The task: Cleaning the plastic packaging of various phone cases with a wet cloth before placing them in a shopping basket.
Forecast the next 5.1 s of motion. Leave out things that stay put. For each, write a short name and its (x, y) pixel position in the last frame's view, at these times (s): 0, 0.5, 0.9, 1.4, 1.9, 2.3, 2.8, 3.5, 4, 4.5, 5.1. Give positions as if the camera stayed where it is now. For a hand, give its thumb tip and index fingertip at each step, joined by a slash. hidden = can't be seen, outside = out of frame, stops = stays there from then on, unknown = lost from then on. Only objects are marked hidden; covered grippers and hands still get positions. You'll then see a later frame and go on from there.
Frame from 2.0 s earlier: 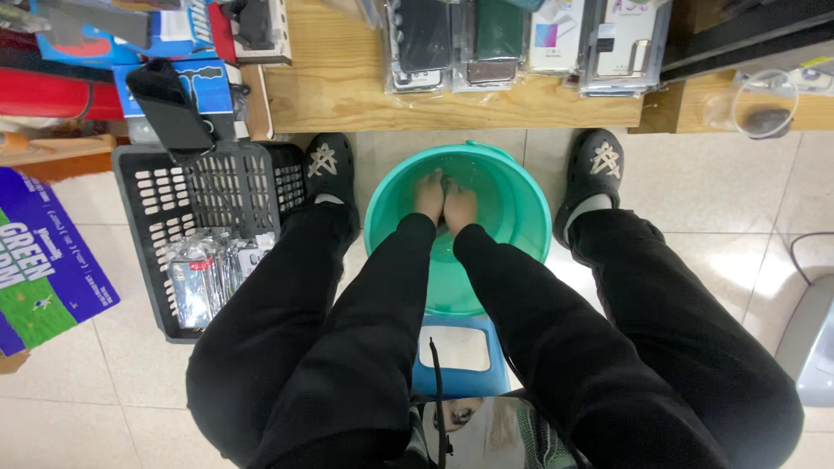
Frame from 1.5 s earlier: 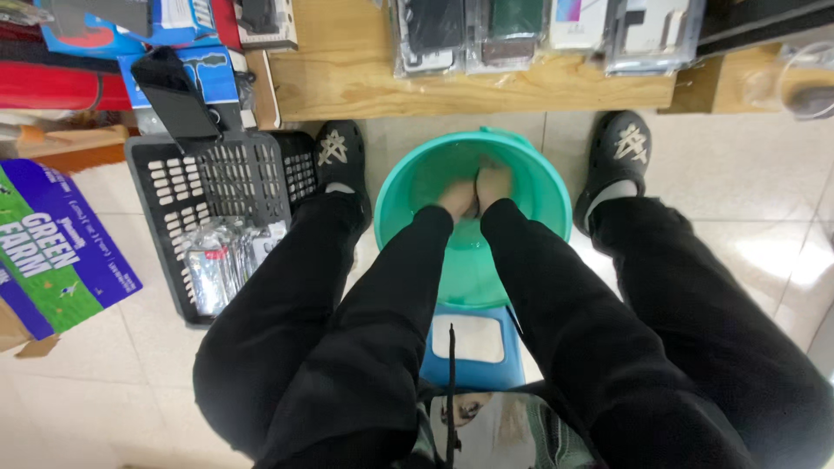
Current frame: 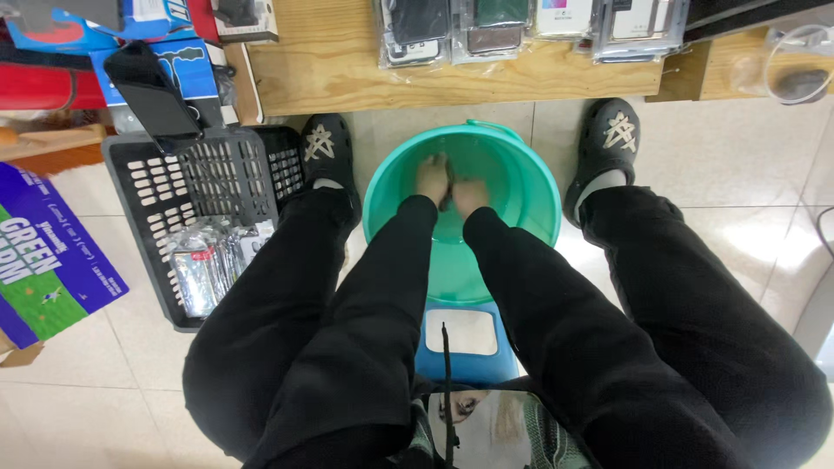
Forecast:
gray cloth: (450, 182) (452, 175) (464, 178) (460, 184) (458, 190) (468, 180) (456, 178) (451, 160) (464, 175) (455, 181) (455, 164)
left hand: (450, 158)/(445, 159) (432, 182)/(426, 169) (452, 186)/(451, 173) (465, 180)/(458, 179) (452, 163)/(452, 175) (462, 179)/(463, 192) (441, 174)/(448, 179) (447, 142)/(447, 152) (460, 167)/(467, 177) (439, 177)/(434, 171) (456, 149)/(452, 156)
right hand: (462, 190)/(464, 197) (475, 182)/(479, 183) (474, 150)/(481, 157) (467, 155)/(476, 161) (465, 152)/(472, 162) (472, 149)/(477, 162) (465, 172)/(481, 165) (472, 167)/(470, 155) (468, 153)/(470, 152) (472, 170)/(495, 161) (486, 147)/(494, 155)

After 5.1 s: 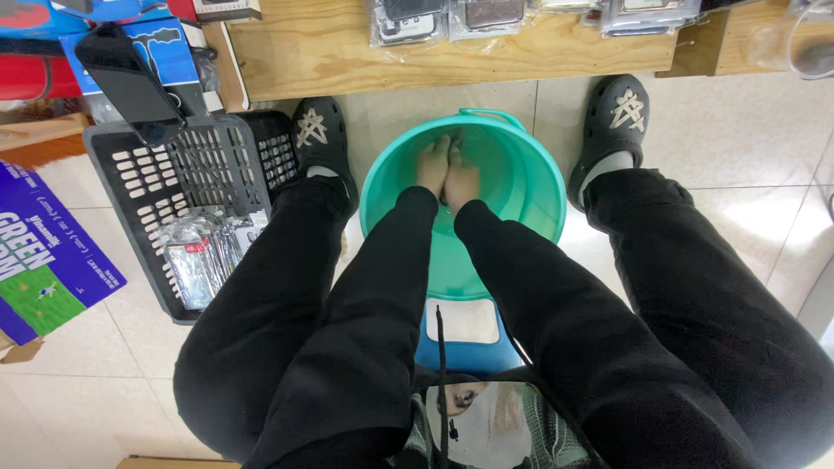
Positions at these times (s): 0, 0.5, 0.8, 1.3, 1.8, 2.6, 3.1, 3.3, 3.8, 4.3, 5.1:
gray cloth: (452, 151) (454, 162) (453, 168) (458, 163) (445, 163) (451, 168) (461, 164) (451, 160) (456, 162) (455, 166) (456, 170)
left hand: (453, 135)/(449, 142) (441, 142)/(436, 142) (427, 175)/(424, 170) (460, 163)/(457, 153) (448, 150)/(445, 153) (434, 156)/(425, 156) (453, 155)/(447, 163) (451, 146)/(452, 143) (451, 141)/(450, 152) (442, 175)/(433, 167) (437, 175)/(436, 177)
right hand: (484, 133)/(493, 140) (455, 145)/(465, 148) (466, 163)/(504, 158) (469, 147)/(477, 147) (484, 133)/(483, 136) (469, 160)/(497, 148) (487, 128)/(484, 144) (467, 143)/(471, 156) (470, 147)/(475, 154) (480, 160)/(486, 153) (475, 177)/(479, 159)

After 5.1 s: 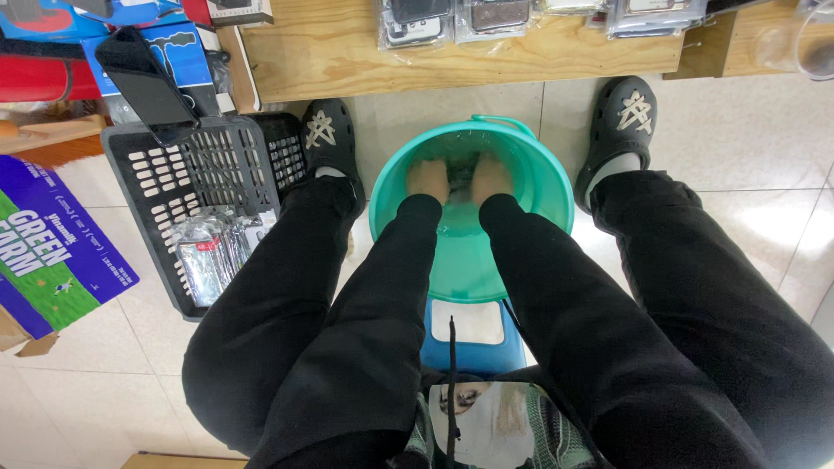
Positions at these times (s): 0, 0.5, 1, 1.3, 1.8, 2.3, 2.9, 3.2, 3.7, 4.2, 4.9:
gray cloth: (460, 171) (463, 158) (462, 180) (453, 174) (470, 193) (458, 174) (457, 155) (465, 167) (462, 165) (455, 167) (457, 171)
left hand: (441, 176)/(440, 177) (452, 138)/(447, 140) (450, 146)/(453, 158) (448, 149)/(452, 160) (457, 160)/(456, 166) (443, 174)/(437, 168) (442, 156)/(441, 146) (468, 171)/(467, 187) (460, 164)/(453, 158) (444, 158)/(445, 172) (444, 153)/(432, 159)
right hand: (479, 177)/(483, 160) (462, 147)/(459, 161) (465, 148)/(462, 161) (461, 148)/(462, 157) (467, 136)/(473, 139) (482, 167)/(497, 155) (468, 160)/(469, 150) (476, 149)/(478, 145) (465, 154)/(473, 157) (453, 167)/(458, 157) (469, 164)/(470, 162)

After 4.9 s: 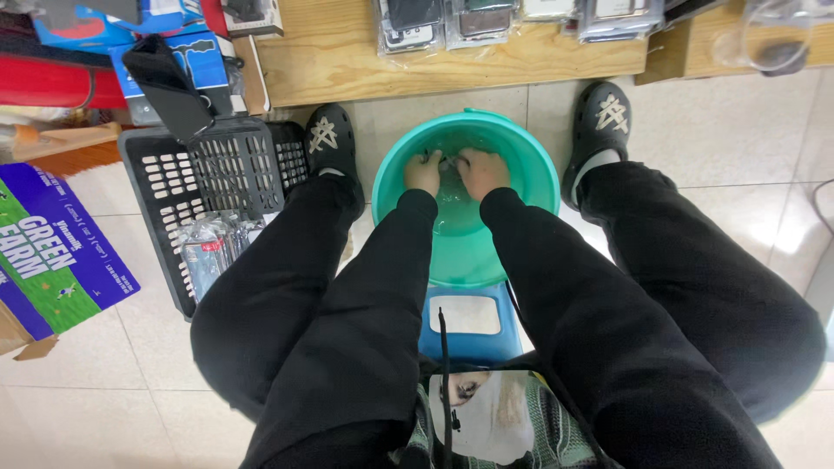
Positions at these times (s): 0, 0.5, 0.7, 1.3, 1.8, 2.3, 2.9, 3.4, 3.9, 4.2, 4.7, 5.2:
gray cloth: (450, 169) (460, 167) (451, 190) (453, 184) (459, 195) (461, 203) (468, 183) (472, 207) (460, 197) (461, 200) (477, 194) (476, 236)
left hand: (437, 153)/(426, 161) (434, 169)/(430, 161) (434, 187)/(433, 174) (438, 219)/(443, 203) (448, 221)/(445, 180) (480, 208)/(462, 178) (440, 195)/(443, 171) (466, 201)/(481, 167) (433, 213)/(450, 169) (467, 216)/(461, 180) (455, 199)/(460, 170) (454, 209)/(474, 195)
right hand: (461, 161)/(461, 161) (484, 162)/(486, 150) (470, 199)/(472, 189) (465, 214)/(468, 220) (462, 185)/(467, 185) (465, 203)/(462, 212) (505, 171)/(512, 155) (451, 256)/(478, 189) (472, 204)/(473, 187) (465, 211)/(465, 186) (452, 224)/(467, 192) (449, 249)/(453, 231)

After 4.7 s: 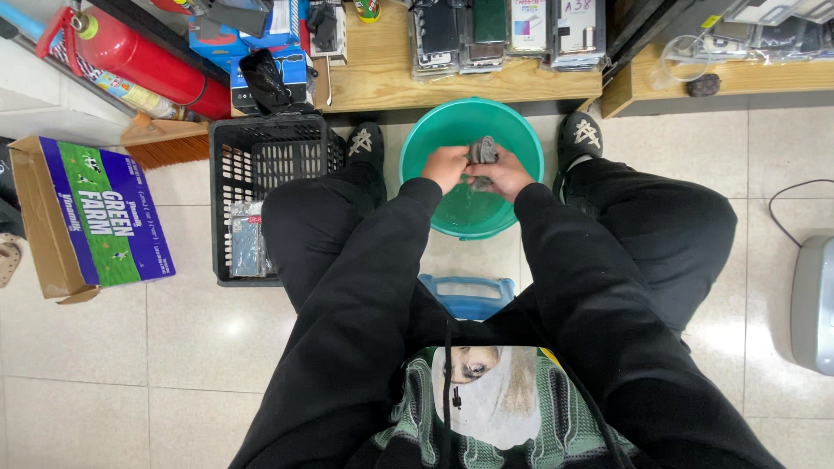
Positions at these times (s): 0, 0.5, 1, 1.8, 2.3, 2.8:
gray cloth: (482, 156) (482, 182) (463, 165) (457, 170) hidden hidden
left hand: (465, 163)/(470, 147) (465, 158)/(480, 144) (453, 168)/(452, 168) (455, 182)/(458, 181) (468, 177)/(477, 156) (455, 184)/(455, 187)
right hand: (463, 171)/(475, 152) (460, 192)/(463, 182) (455, 176)/(468, 172) (464, 167)/(469, 169) (461, 199)/(473, 190) (458, 176)/(469, 183)

